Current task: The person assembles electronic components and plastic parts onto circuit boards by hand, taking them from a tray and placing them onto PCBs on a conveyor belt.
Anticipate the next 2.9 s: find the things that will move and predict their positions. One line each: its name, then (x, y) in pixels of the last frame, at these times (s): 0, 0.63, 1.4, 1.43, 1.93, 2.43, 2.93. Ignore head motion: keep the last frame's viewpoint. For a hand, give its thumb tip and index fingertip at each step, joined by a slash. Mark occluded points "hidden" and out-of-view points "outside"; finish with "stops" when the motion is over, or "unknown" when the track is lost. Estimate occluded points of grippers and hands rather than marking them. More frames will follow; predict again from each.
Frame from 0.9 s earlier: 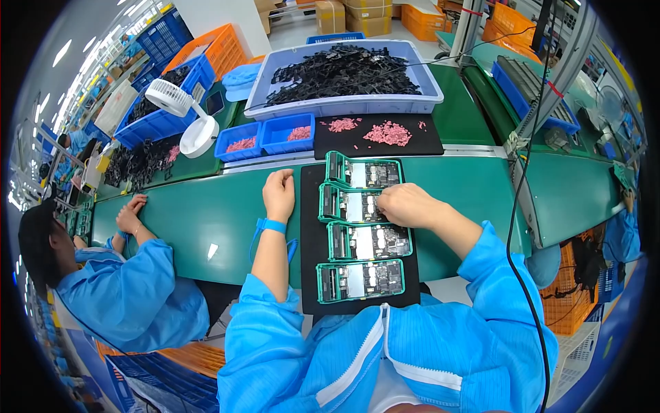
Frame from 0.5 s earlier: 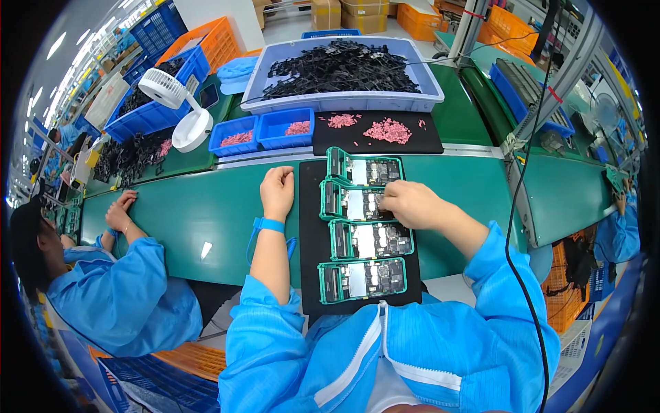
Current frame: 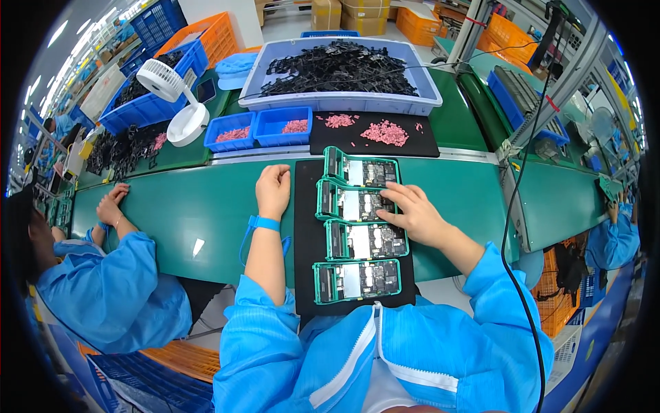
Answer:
black tray with four green circuit board housings: (354, 233) (353, 231) (498, 214) (503, 214) (510, 211) (519, 203) (519, 203)
left hand: (287, 173)/(287, 169) (283, 170)/(284, 168) (277, 173)/(278, 170) (276, 173)/(277, 170) (273, 174)/(274, 171) (269, 175)/(269, 170) (263, 172)/(262, 167)
right hand: (397, 220)/(382, 214) (382, 166)/(390, 165) (549, 224)/(551, 224) (552, 224)/(555, 224) (556, 224)/(560, 228) (492, 232)/(483, 224) (497, 218)/(487, 212)

